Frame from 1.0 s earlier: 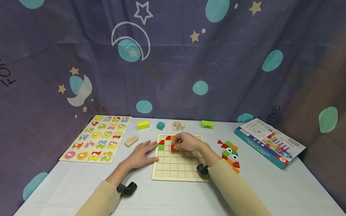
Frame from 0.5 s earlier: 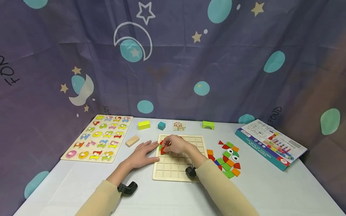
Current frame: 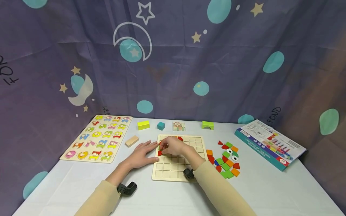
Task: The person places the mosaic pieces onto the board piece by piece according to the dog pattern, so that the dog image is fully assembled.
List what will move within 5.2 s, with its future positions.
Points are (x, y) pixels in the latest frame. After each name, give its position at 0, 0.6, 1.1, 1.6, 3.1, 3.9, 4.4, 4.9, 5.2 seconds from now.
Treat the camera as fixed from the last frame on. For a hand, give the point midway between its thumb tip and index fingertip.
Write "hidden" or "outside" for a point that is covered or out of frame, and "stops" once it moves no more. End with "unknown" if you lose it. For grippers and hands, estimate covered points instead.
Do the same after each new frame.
right hand: (166, 153) (165, 154) (175, 149) (196, 143) (217, 152) (237, 154) (235, 152) (234, 152) (232, 150)

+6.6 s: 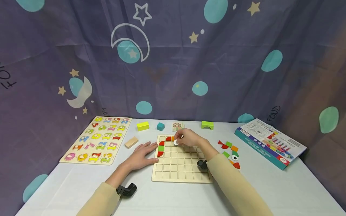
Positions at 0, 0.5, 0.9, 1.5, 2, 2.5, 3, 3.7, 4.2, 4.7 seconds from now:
round white eye tile: (176, 142) (168, 143) stops
right hand: (180, 142) (172, 143) (172, 143) (172, 144) (184, 142) (202, 145) (220, 147) (236, 156) (238, 160) (238, 158)

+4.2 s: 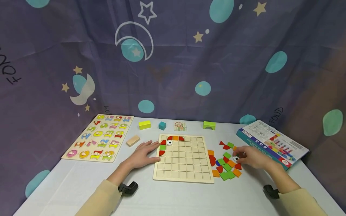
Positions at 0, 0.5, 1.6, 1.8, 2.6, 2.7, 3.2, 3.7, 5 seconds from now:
round white eye tile: (236, 158) (235, 159) (189, 144) (186, 143) (182, 143) stops
right hand: (239, 160) (239, 159) (193, 144) (190, 143) (188, 144) (188, 144) (189, 143) (204, 139) (225, 144)

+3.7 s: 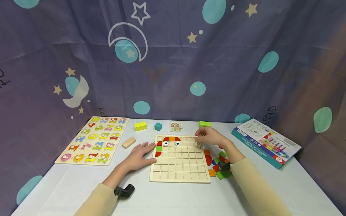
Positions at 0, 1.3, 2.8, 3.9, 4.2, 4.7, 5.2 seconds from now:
red triangle tile: hidden (217, 143) (173, 141) (172, 144) stops
right hand: (200, 139) (221, 144) (178, 141) (175, 145) (176, 145) (176, 145) (184, 141)

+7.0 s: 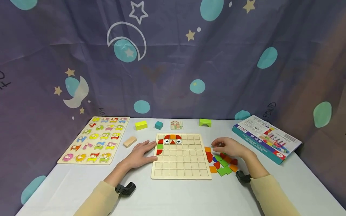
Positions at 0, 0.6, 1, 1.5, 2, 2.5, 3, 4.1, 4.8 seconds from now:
red quarter-circle tile: (209, 155) (209, 155) (209, 155) (209, 154) (206, 152) (191, 146) (181, 146) stops
right hand: (217, 149) (222, 152) (213, 156) (213, 157) (208, 152) (195, 145) (184, 144) (197, 145) (214, 160)

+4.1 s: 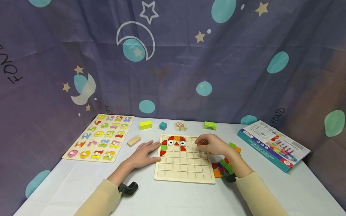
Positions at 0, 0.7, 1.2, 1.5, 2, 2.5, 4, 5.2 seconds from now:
red quarter-circle tile: (215, 166) (215, 166) (214, 165) (214, 165) (214, 165) (207, 158) (183, 154) (183, 154)
right hand: (201, 147) (218, 164) (218, 167) (218, 167) (219, 165) (211, 158) (188, 152) (210, 151)

